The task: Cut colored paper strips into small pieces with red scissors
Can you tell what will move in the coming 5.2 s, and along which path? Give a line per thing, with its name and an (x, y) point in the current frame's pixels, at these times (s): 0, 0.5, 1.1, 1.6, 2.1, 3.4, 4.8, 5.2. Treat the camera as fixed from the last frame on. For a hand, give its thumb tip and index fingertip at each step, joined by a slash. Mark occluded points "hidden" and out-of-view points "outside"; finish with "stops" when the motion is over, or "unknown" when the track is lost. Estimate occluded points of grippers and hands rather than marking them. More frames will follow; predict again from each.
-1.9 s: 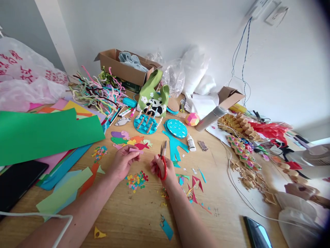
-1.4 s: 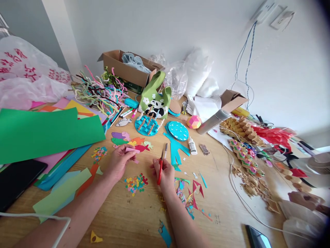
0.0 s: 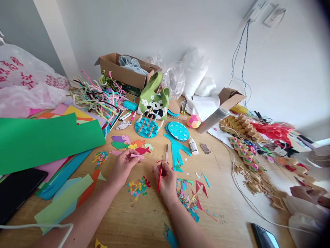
red-handled scissors: (160, 174) (157, 176) (157, 177) stops
small pink paper piece: (136, 156) (146, 163) (148, 164) (147, 164) (146, 163) (146, 167) stops
left hand: (142, 156)/(138, 155) (147, 162)/(143, 161) (148, 162)/(143, 162) (147, 162)/(142, 162) (148, 164)/(143, 162) stops
right hand: (153, 167)/(156, 173) (147, 172)/(153, 178) (146, 174)/(149, 182) (147, 172)/(150, 182) (145, 174)/(150, 183) (145, 178)/(151, 187) stops

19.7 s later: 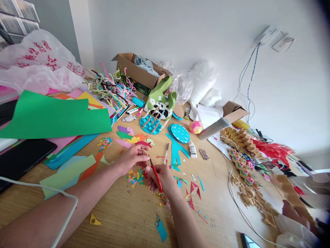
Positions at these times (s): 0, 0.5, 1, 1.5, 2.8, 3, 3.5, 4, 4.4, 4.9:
red-handled scissors: (155, 172) (155, 172) (155, 173) (155, 173) (154, 172) (156, 172) (152, 177) (156, 171) (167, 165) (166, 167)
small pink paper piece: (148, 159) (148, 159) (148, 159) (148, 160) (147, 160) (147, 164) (152, 164) (148, 155) (150, 160) (151, 166)
left hand: (150, 158)/(149, 150) (150, 159)/(149, 150) (150, 158)/(149, 150) (150, 159)/(149, 150) (148, 157)/(148, 149) (149, 158)/(149, 150) (151, 162)/(155, 159) (147, 149)/(146, 146) (152, 156)/(150, 152) (154, 164)/(154, 167)
right hand: (144, 168)/(149, 180) (144, 169)/(149, 180) (144, 169)/(150, 179) (143, 169)/(150, 180) (144, 171)/(151, 179) (146, 169)/(153, 177) (153, 173)/(157, 174) (150, 170)/(159, 176) (153, 161)/(159, 163) (156, 163)/(159, 164)

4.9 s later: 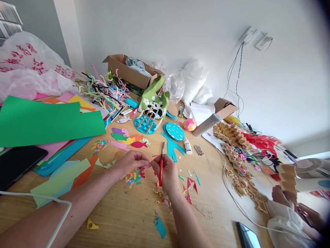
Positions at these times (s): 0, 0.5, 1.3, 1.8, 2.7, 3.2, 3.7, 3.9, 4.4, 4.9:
red-handled scissors: (161, 165) (154, 170) stops
small pink paper piece: (147, 165) (141, 149) (143, 149) (142, 151) stops
left hand: (150, 163)/(150, 166) (143, 151)/(141, 150) (145, 151)/(142, 151) (145, 155)/(143, 156) (147, 157)/(146, 157) (147, 157)/(146, 157) (147, 157)/(147, 157) stops
right hand: (152, 162)/(155, 163) (144, 167)/(148, 173) (140, 168)/(147, 176) stops

